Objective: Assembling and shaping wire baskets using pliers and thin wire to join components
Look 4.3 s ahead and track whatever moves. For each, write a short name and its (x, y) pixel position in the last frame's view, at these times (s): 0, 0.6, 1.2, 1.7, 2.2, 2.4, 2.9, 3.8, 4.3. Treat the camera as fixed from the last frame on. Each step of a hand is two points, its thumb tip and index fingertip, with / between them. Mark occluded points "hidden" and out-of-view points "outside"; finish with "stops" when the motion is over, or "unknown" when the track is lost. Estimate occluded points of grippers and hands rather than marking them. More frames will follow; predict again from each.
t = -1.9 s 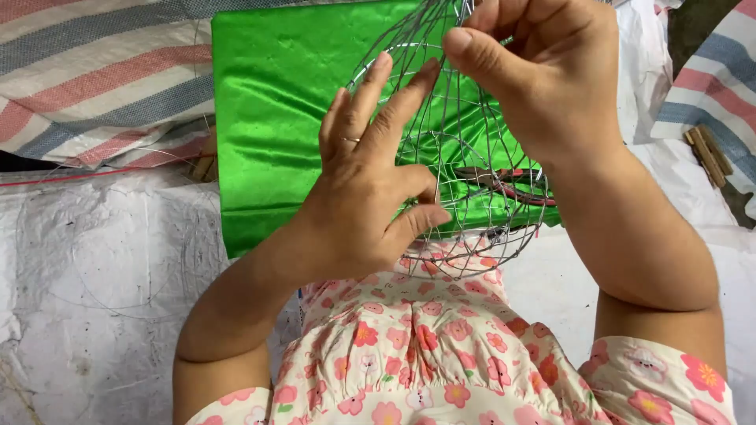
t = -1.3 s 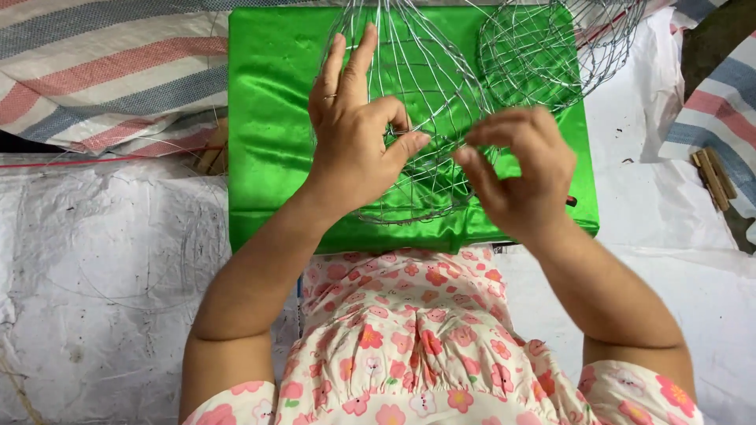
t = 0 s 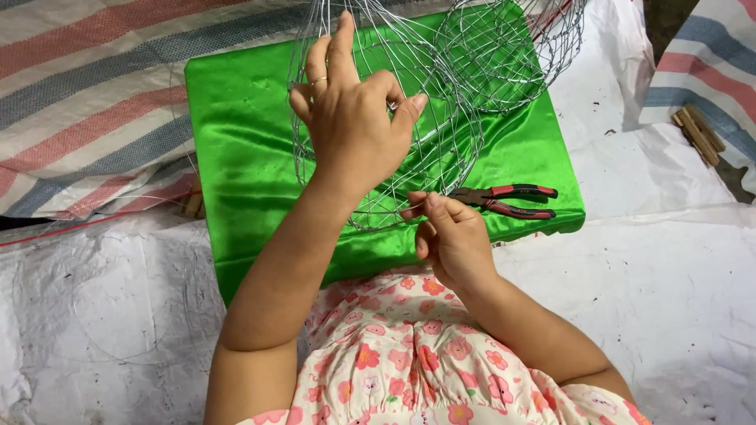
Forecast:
silver wire basket: (387, 118) (404, 122) (397, 123) (404, 122) (395, 129) (389, 133) (380, 139) (390, 145) (391, 144)
thin binding wire: (408, 205) (433, 211) (419, 220) (438, 179) (442, 159) hidden hidden hidden hidden
left hand: (419, 97)/(392, 111) (448, 110)/(421, 125) (441, 116)/(414, 133) (435, 114)/(411, 133) (421, 134)/(402, 153) (413, 152)/(392, 162) (404, 174)/(382, 179) (388, 190)/(392, 159) (408, 183)/(403, 179)
right hand: (433, 198)/(413, 198) (458, 201)/(436, 210) (442, 213)/(428, 215) (446, 188)/(441, 180) (448, 166)/(454, 158) (415, 171)/(439, 126) (390, 197)/(407, 154) (398, 115)/(402, 100) (427, 144)/(423, 140)

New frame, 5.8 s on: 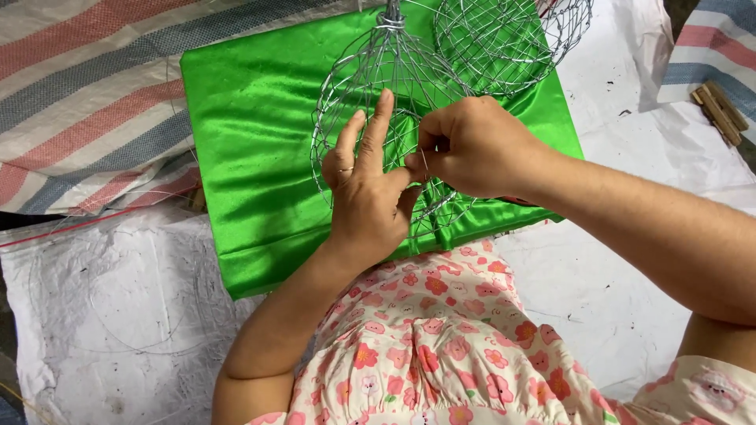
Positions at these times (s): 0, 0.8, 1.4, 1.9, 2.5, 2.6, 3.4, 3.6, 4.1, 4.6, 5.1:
thin binding wire: (424, 162) (423, 178) (430, 186) (433, 192) (426, 198) (425, 201) (423, 223) (424, 225) (418, 241) (424, 213) (430, 200)
left hand: (419, 180)/(415, 183) (420, 175)/(418, 172) (418, 168)/(408, 179) (434, 169)/(416, 180) (431, 176)/(413, 192) (431, 176)/(412, 194) (434, 167)/(418, 188) (431, 165)/(416, 190) (429, 166)/(413, 192) (431, 162)/(411, 185) (417, 201)/(412, 180)
right hand: (414, 167)/(429, 167) (428, 187)/(430, 189) (448, 199)/(453, 207) (447, 207)/(457, 213) (440, 214)/(429, 202) (442, 207)/(434, 204) (433, 230)/(424, 233) (431, 225)/(428, 233) (423, 250)/(418, 254) (430, 230)/(424, 210) (446, 204)/(445, 216)

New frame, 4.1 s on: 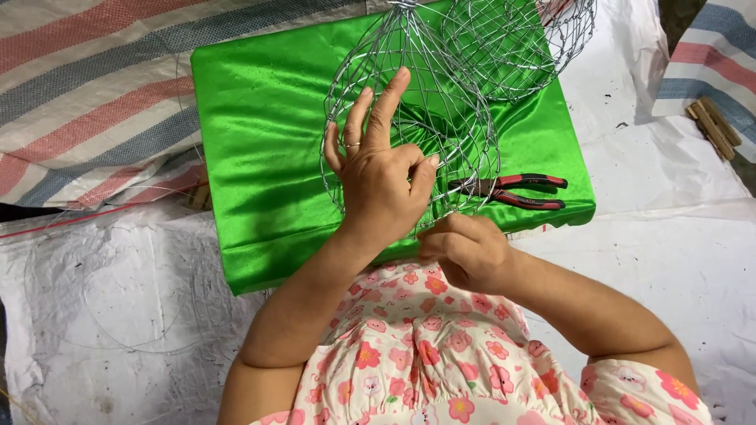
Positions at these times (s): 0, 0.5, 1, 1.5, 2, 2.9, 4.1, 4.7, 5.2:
silver wire basket: (411, 125) (411, 125) (411, 128) (416, 128) (420, 131) (412, 146) (406, 158) (407, 169) (410, 174)
thin binding wire: (423, 233) (430, 205) (437, 192) (449, 185) (435, 166) (439, 148) (431, 204) (424, 196) (418, 183)
left hand: (435, 158)/(419, 184) (438, 155)/(417, 177) (422, 193)/(417, 173) (438, 188)/(424, 181) (445, 207)/(434, 174) (455, 192)/(429, 197) (425, 205)/(428, 199) (437, 182)/(427, 182) (414, 163)/(423, 163)
right hand: (428, 242)/(423, 245) (435, 222)/(431, 202) (453, 196)/(452, 207) (439, 193)/(450, 201) (421, 139)/(424, 141) (439, 108)/(424, 101) (441, 207)/(440, 195) (426, 228)/(416, 222) (416, 221)/(418, 220)

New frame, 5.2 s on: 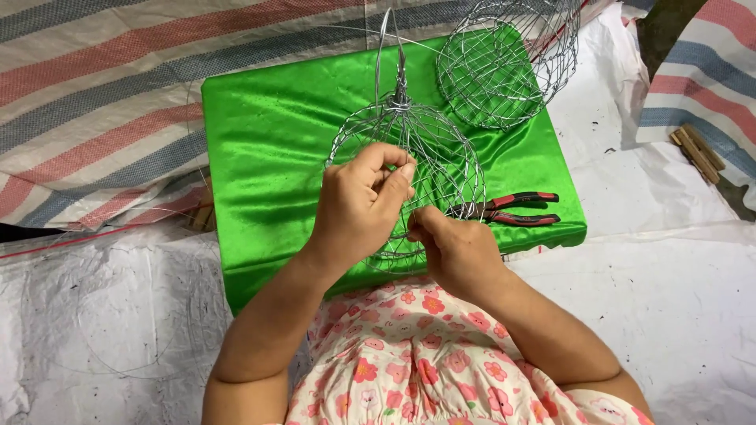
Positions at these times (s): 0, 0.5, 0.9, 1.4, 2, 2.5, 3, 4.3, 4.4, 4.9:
silver wire basket: (405, 181) (411, 184) (412, 184) (409, 194) (412, 190) (412, 201) (416, 202) (429, 207) stops
thin binding wire: (412, 189) (426, 198) (421, 187) (411, 230) (416, 202) (419, 210) (426, 225) (443, 224) (442, 222) hidden
left hand: (407, 168)/(416, 169) (423, 185)/(424, 182) (429, 177)/(420, 173) (383, 199)/(409, 106) (432, 193)/(423, 133) (434, 203)/(421, 140) (448, 216)/(420, 140) (470, 241)/(426, 150) (467, 236)/(425, 147) (445, 195)/(415, 131)
right hand: (412, 226)/(414, 226) (418, 232)/(413, 234) (414, 227)/(416, 232) (422, 232)/(416, 231) (416, 211)/(418, 209) (420, 219)/(422, 217) (421, 223)/(428, 230) (450, 212)/(445, 222) (450, 210)/(443, 218) (445, 234)/(456, 206)

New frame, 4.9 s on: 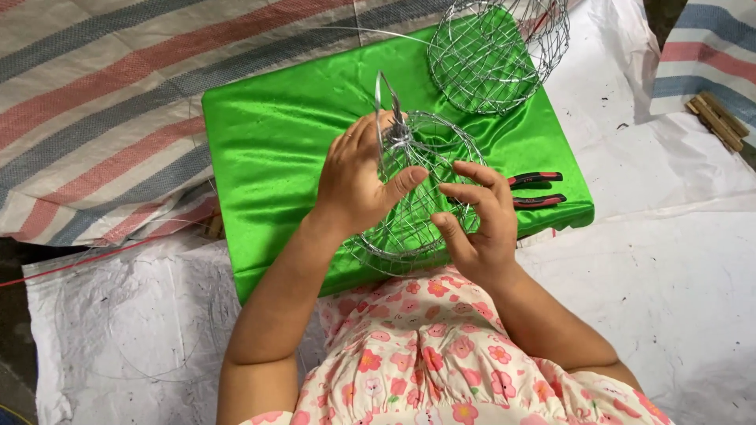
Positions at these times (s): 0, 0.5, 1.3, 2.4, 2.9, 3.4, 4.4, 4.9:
silver wire basket: (413, 189) (408, 187) (402, 180) (359, 170) (342, 171) (351, 176) (360, 170) (358, 171)
thin binding wire: hidden hidden (419, 200) (393, 208) (400, 205) (400, 206) hidden hidden
left hand: (427, 175)/(398, 117) (412, 155)/(395, 122) (405, 136)/(389, 110) (379, 157)/(313, 99) (392, 162)/(338, 109) (382, 159)/(328, 107) (364, 181)/(305, 87) (379, 197)/(327, 98)
right hand: (431, 214)/(440, 186) (448, 202)/(450, 195) (417, 208)/(421, 206) (407, 198)/(396, 203) (409, 189)/(412, 208) (409, 197)/(402, 205) (440, 153)/(446, 119) (362, 227)/(383, 108)

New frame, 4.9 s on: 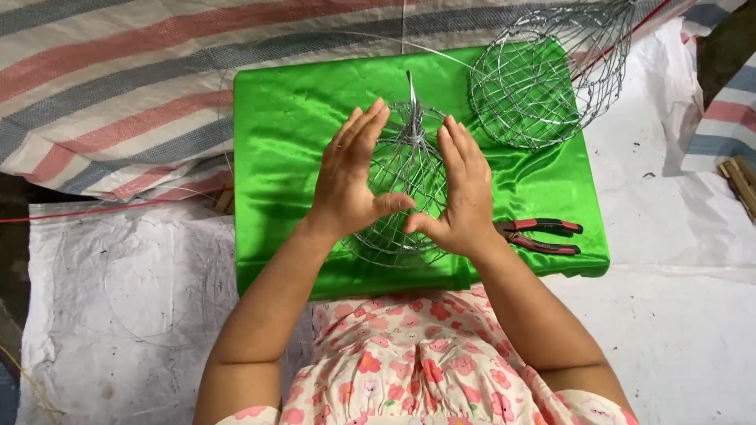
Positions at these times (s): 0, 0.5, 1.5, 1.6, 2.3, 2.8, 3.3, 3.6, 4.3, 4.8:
silver wire basket: (404, 183) (391, 197) (392, 173) (392, 162) (383, 174) (381, 178) (325, 166) (347, 163) (375, 132) (373, 134)
left hand: (421, 213)/(389, 108) (432, 205)/(411, 100) (304, 158)/(317, 116) (297, 166)/(302, 122) (308, 168)/(313, 113) (315, 177)/(325, 120) (233, 172)/(296, 127) (271, 141)/(329, 124) (399, 202)/(345, 163) (383, 207)/(374, 171)
right hand: (399, 238)/(441, 128) (385, 244)/(429, 118) (450, 168)/(464, 108) (468, 138)/(451, 85) (477, 176)/(453, 126) (470, 184)/(454, 129) (466, 235)/(511, 118) (433, 220)/(444, 190) (441, 187)/(451, 186) (448, 190)/(457, 188)

